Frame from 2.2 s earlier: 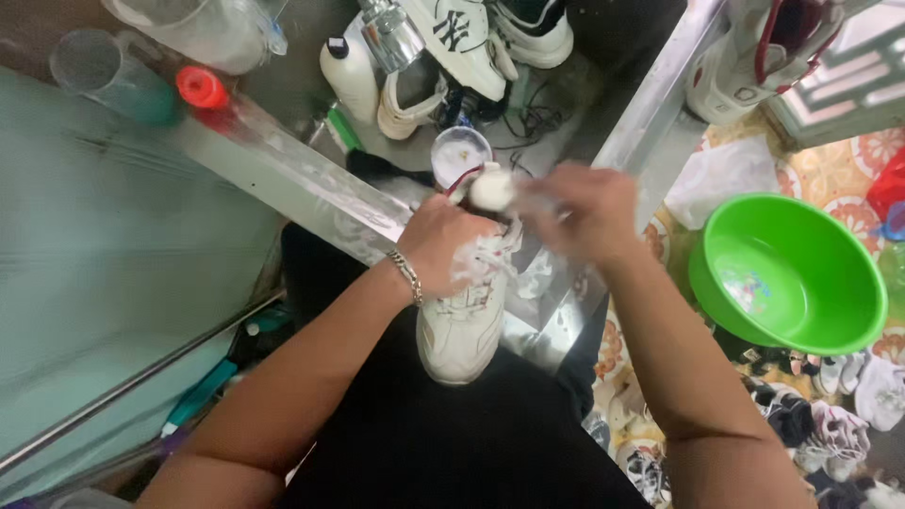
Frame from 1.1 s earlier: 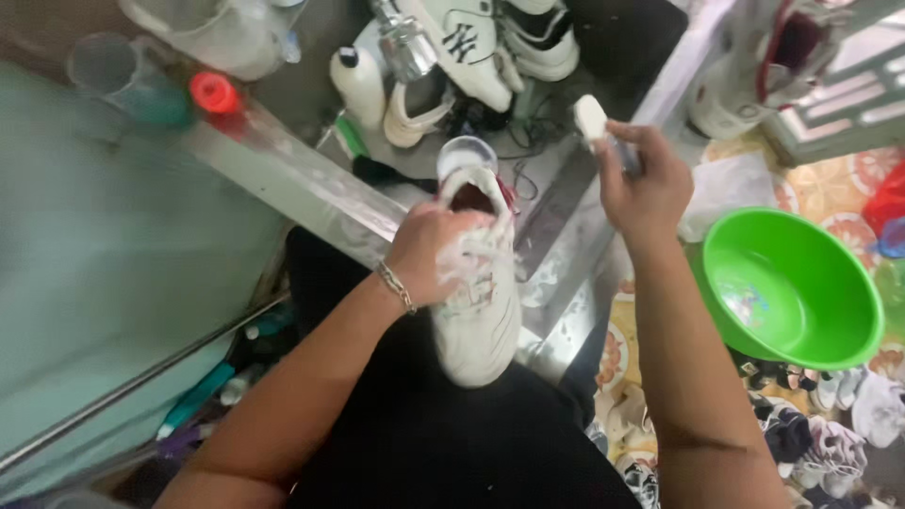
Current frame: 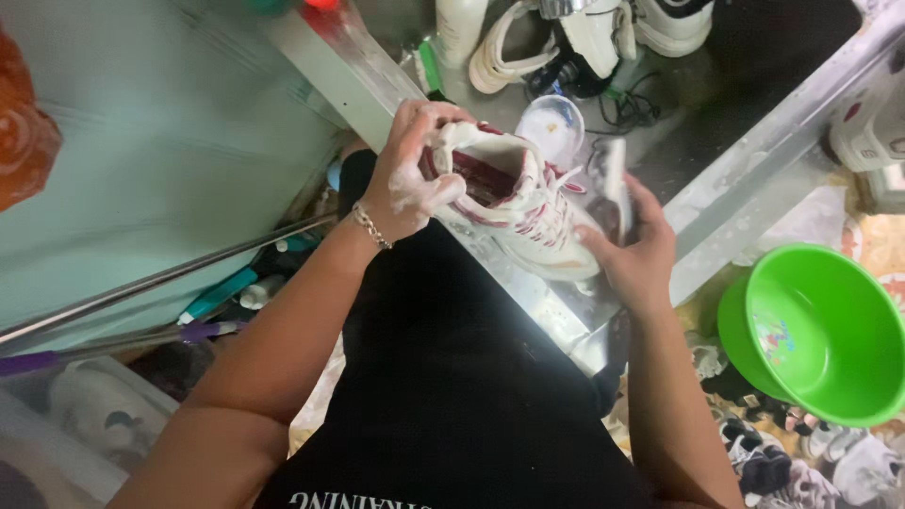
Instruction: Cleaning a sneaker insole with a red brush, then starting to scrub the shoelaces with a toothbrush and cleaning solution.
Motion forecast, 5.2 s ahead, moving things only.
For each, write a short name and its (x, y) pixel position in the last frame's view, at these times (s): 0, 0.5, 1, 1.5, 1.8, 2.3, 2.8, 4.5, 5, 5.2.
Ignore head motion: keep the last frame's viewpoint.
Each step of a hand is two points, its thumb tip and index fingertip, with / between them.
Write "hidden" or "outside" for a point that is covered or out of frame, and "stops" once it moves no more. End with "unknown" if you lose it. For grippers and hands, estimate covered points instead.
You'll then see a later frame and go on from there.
white sneaker with red trim: (512, 201) (503, 195) (508, 187) (533, 186) (530, 196) (532, 196) (528, 196) (503, 157) (538, 157) (544, 165)
white-handled scrub brush: (615, 184) (628, 175) (588, 189) (551, 238) (564, 240) (593, 216) (630, 192) hidden (606, 155) (605, 177)
left hand: (451, 183)/(468, 128) (461, 268)/(485, 218) (508, 254)/(501, 222) (503, 219)/(515, 215) (527, 234)/(520, 202) (530, 190)/(520, 188) (512, 172)/(521, 206) (490, 133)/(488, 176) (548, 223)/(529, 237) (549, 248)/(542, 261)
right hand: (574, 239)/(621, 185) (585, 210)/(633, 172) (598, 222)/(603, 205) (537, 254)/(555, 235) (549, 246)/(565, 234) (589, 225)/(598, 215) (625, 203)/(637, 189) (579, 138)/(579, 130) (595, 187)/(602, 164) (597, 199)/(606, 182)

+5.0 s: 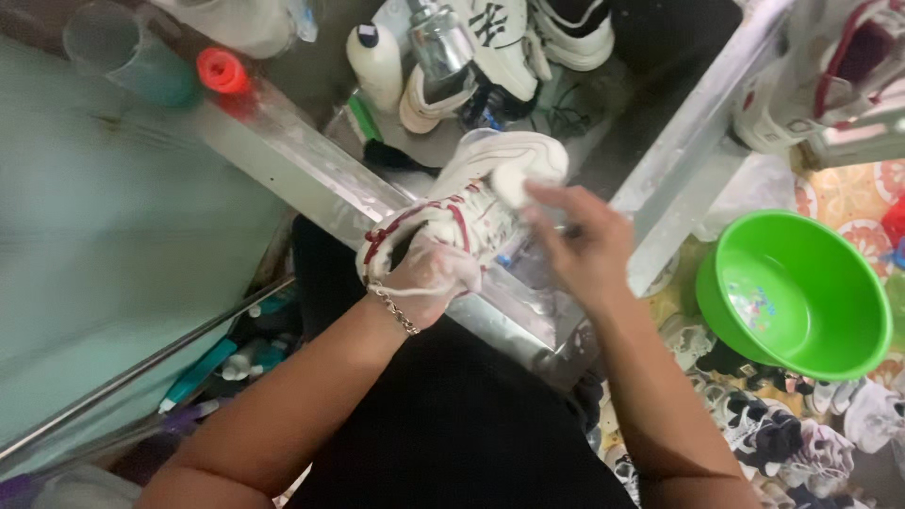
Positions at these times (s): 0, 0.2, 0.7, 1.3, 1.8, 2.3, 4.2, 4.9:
white sneaker with red trim: (467, 205) (479, 206) (474, 213) (473, 232) (475, 241) (482, 235) (457, 218) (457, 207)
white-handled scrub brush: (526, 195) (529, 213) (509, 262) (507, 257) (573, 222) (517, 284) outside (527, 197)
left hand: (488, 265)/(473, 281) (500, 283)/(495, 297) (516, 296)/(520, 300) (519, 319)/(525, 311) (520, 305)/(516, 302) (506, 318)/(490, 312) (444, 233)/(447, 217) (420, 203)/(453, 192)
right hand: (522, 226)/(525, 204) (528, 235)/(533, 219) (514, 264)/(520, 250) (530, 262)/(536, 243) (565, 248)/(566, 235) (523, 293)/(534, 279) outside (521, 220)/(527, 205)

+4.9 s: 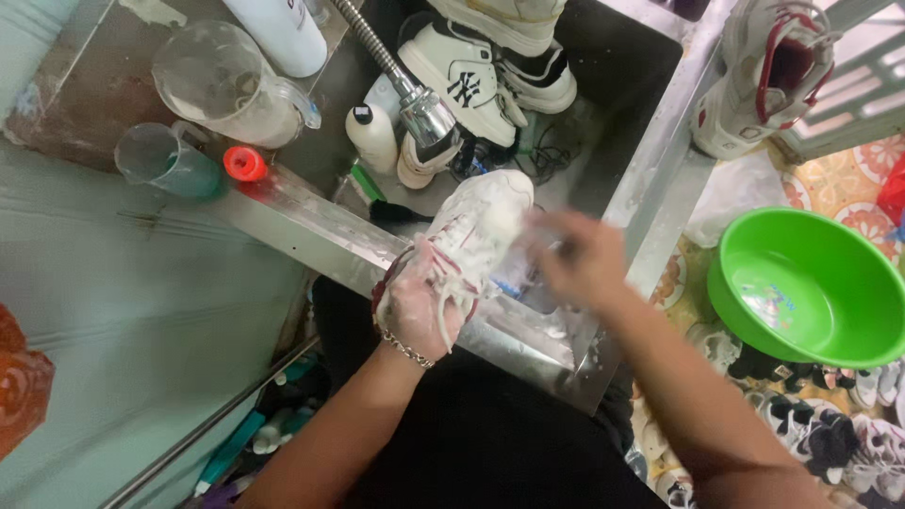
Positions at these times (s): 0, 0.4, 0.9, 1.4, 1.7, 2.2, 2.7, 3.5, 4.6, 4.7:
white sneaker with red trim: (460, 247) (464, 245) (419, 273) (361, 278) (343, 272) (343, 270) (338, 261) (307, 248) (325, 244) (331, 243)
white-handled scrub brush: (520, 229) (477, 288) (573, 165) (525, 220) stops
red toothbrush: hidden hidden (498, 237) (498, 237) (479, 237) (520, 255) (341, 148) (271, 149) (356, 148) (383, 171)
left hand: (426, 248)/(454, 234) (427, 235)/(466, 225) (405, 267)/(398, 271) (381, 293)/(374, 254) (379, 282)/(353, 245) (384, 274)/(314, 229) (384, 296)/(319, 243) (361, 279)/(280, 231) (378, 292)/(316, 226) (378, 291)/(315, 228)
right hand: (517, 249)/(521, 235) (491, 286)/(492, 268) (548, 205)/(568, 164) (509, 252)/(517, 249) (500, 251)/(506, 251) (549, 265)/(547, 257) (368, 186)/(364, 167) (264, 148)/(288, 144) (383, 171)/(374, 164) (410, 198)/(397, 188)

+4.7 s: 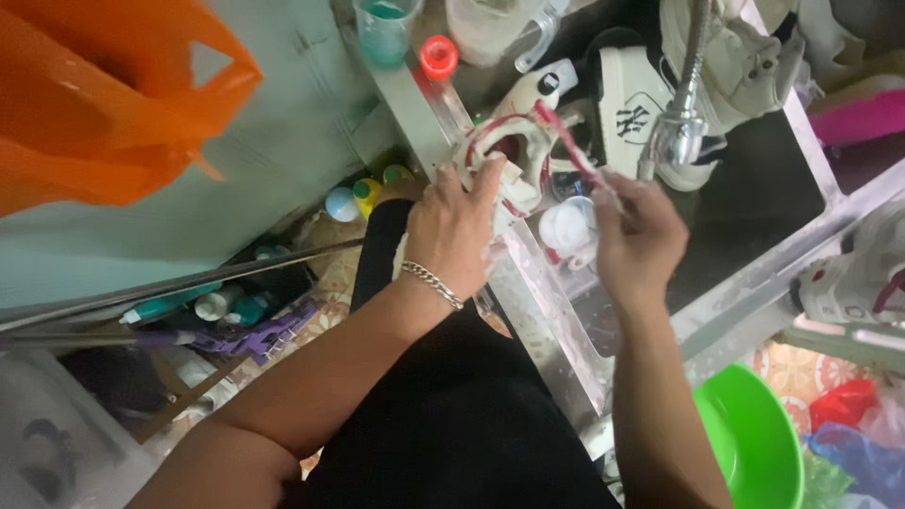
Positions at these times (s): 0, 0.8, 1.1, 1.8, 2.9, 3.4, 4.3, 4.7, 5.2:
white sneaker with red trim: (492, 181) (504, 188) (506, 186) (500, 225) outside outside outside stops
red toothbrush: (573, 147) (580, 162) (577, 180) (616, 219) (610, 290) (620, 303) hidden hidden hidden
small clear cup of foam: (568, 226) (568, 226) (568, 226) (568, 226) (568, 226) (568, 226) (568, 226) (575, 237) (573, 260)
left hand: (495, 249)/(496, 160) (496, 248)/(494, 161) (498, 248)/(496, 161) (486, 237)/(471, 151) outside unknown
right hand: (605, 190)/(601, 174) (621, 199)/(618, 194) (624, 207)/(618, 203) (646, 258)/(647, 251) (637, 313)/(638, 303) (661, 330)/(649, 332) (656, 318)/(657, 315) (572, 262)/(573, 261) (561, 281)/(558, 280)

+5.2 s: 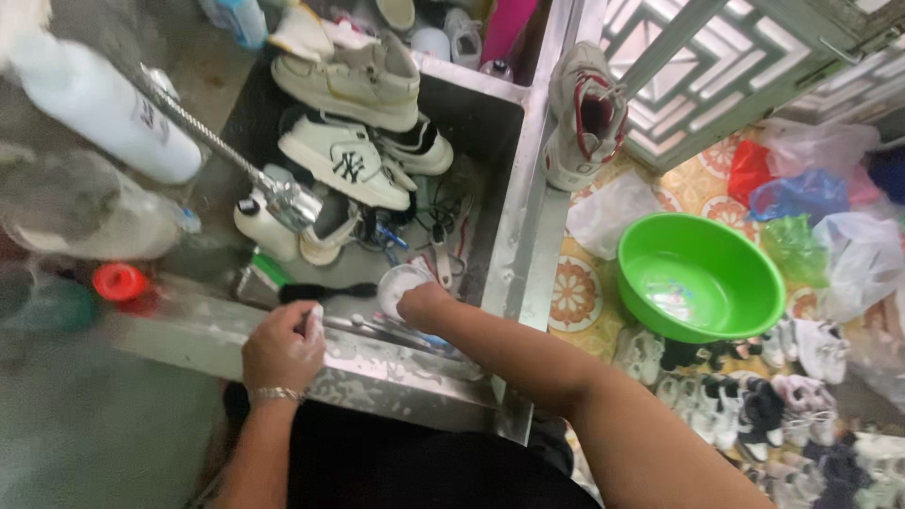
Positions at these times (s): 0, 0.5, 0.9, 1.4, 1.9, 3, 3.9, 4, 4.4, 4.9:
white sneaker with red trim: (584, 116) (571, 106) (465, 195) (366, 253) (350, 247) (347, 241) (340, 250) (347, 250) (351, 220) (351, 211)
left hand: (315, 317)/(315, 310) (304, 317)/(307, 303) (297, 219)/(274, 180) (220, 69)/(219, 78) (303, 228)/(274, 222) (327, 223)/(289, 209) (358, 194)/(349, 169) (363, 184)/(356, 143) (271, 108)/(255, 97) (213, 116)/(165, 90)
right hand: (409, 314)/(408, 314) (544, 150)/(582, 134) (474, 252)/(494, 243) (372, 292)/(384, 283) (360, 285)/(372, 266) (356, 226)/(361, 240) (363, 227)/(337, 247) (344, 212)/(341, 244) (374, 209)/(334, 221) (374, 204)/(344, 210)

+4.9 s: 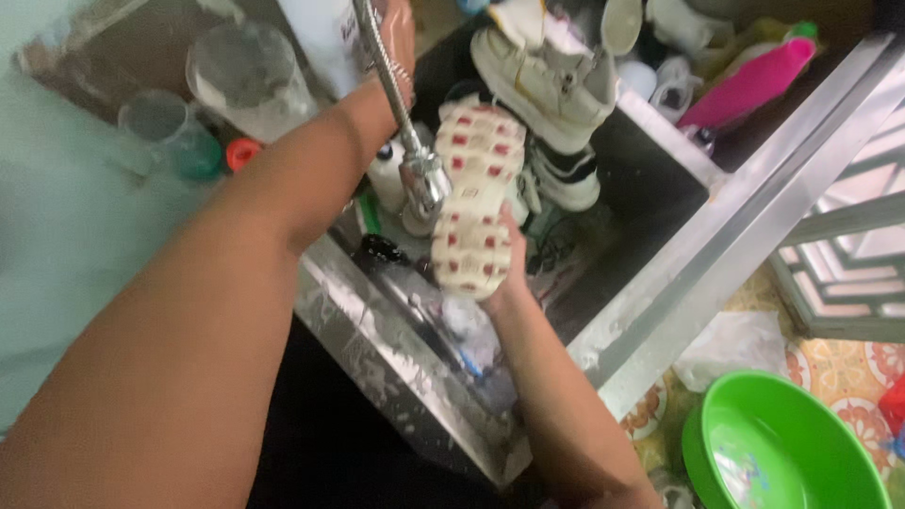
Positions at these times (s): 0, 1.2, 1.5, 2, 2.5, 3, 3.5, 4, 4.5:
white sneaker with red trim: (475, 198) (424, 220) (431, 214) (438, 214) (440, 212) (452, 269) (470, 353) (499, 379) (505, 372)
green block scrub brush: hidden hidden hidden hidden (498, 287) (484, 311) (657, 343) (488, 351) (418, 396)
left hand: (409, 48)/(383, 5) (421, 278)/(396, 244) (422, 280)/(400, 245) (426, 282)/(409, 244) (429, 277)/(405, 229) (419, 324)/(401, 246) (432, 408)/(406, 322) (464, 436)/(454, 334) (476, 435)/(455, 355)
right hand: (504, 205)/(472, 195) (511, 272)/(531, 257) (518, 237)/(559, 205) (553, 208)/(554, 220) (487, 305)/(497, 280) (461, 314)/(480, 306) (631, 344)/(652, 332) (489, 332)/(505, 341) (398, 371)/(434, 373)

